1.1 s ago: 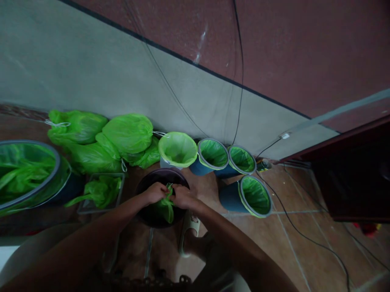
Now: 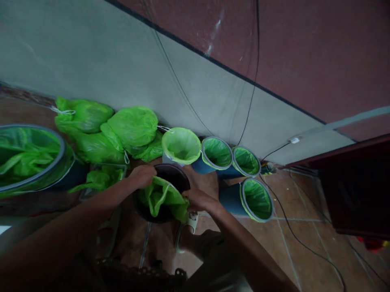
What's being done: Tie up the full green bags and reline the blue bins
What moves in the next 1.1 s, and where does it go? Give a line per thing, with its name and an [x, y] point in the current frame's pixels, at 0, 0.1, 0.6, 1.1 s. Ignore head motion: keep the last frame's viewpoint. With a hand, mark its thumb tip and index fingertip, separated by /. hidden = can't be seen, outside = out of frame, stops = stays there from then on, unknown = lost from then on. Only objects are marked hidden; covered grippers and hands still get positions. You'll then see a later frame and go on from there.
left hand: [150, 179]/[153, 181] [151, 179]/[156, 182] [161, 183]/[157, 163] [149, 171]/[151, 172]
right hand: [187, 210]/[184, 206] [185, 203]/[181, 196] [173, 179]/[171, 180] [193, 198]/[194, 192]

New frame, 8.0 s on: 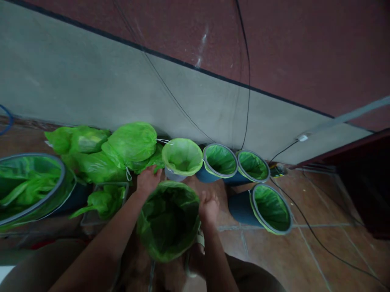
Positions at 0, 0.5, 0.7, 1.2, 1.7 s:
green plastic bin liner: [169, 219] [169, 221] [164, 216] [162, 209] [161, 211]
dark round bin: [169, 222] [169, 223] [164, 219] [161, 212] [161, 214]
left hand: [162, 170]/[158, 168] [168, 186]/[167, 185] [163, 190]/[165, 179] [162, 177]/[162, 176] [153, 186]/[158, 184]
right hand: [202, 192]/[208, 190] [183, 187]/[185, 188] [192, 195]/[191, 196] [190, 178]/[187, 178] [185, 188]/[185, 185]

